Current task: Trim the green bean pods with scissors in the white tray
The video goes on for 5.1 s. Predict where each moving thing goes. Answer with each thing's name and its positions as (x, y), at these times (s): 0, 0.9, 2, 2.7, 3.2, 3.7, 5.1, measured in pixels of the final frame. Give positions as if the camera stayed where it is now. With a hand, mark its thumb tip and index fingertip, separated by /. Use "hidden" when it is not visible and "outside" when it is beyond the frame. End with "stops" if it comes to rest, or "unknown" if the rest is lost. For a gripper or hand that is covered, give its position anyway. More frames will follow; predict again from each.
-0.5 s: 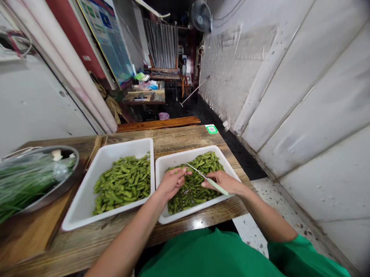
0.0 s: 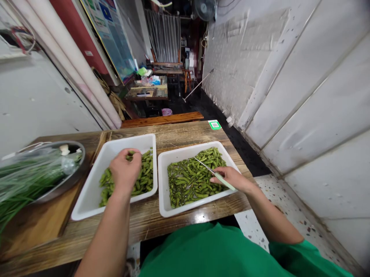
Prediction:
scissors with pale green handles: (216, 175) (212, 176) (214, 173) (208, 173) (208, 171) (208, 174) (213, 175)
left hand: (143, 155)/(142, 153) (184, 183)/(185, 182) (192, 168)/(192, 167) (186, 164)/(185, 163) (187, 164)/(186, 164) (188, 167)/(185, 167) (197, 169)/(197, 171)
right hand: (212, 181)/(215, 180) (210, 183)/(211, 179) (210, 180)/(211, 176) (203, 178)/(207, 180) (203, 176)/(209, 181) (204, 181)/(212, 183) (211, 185)/(209, 179)

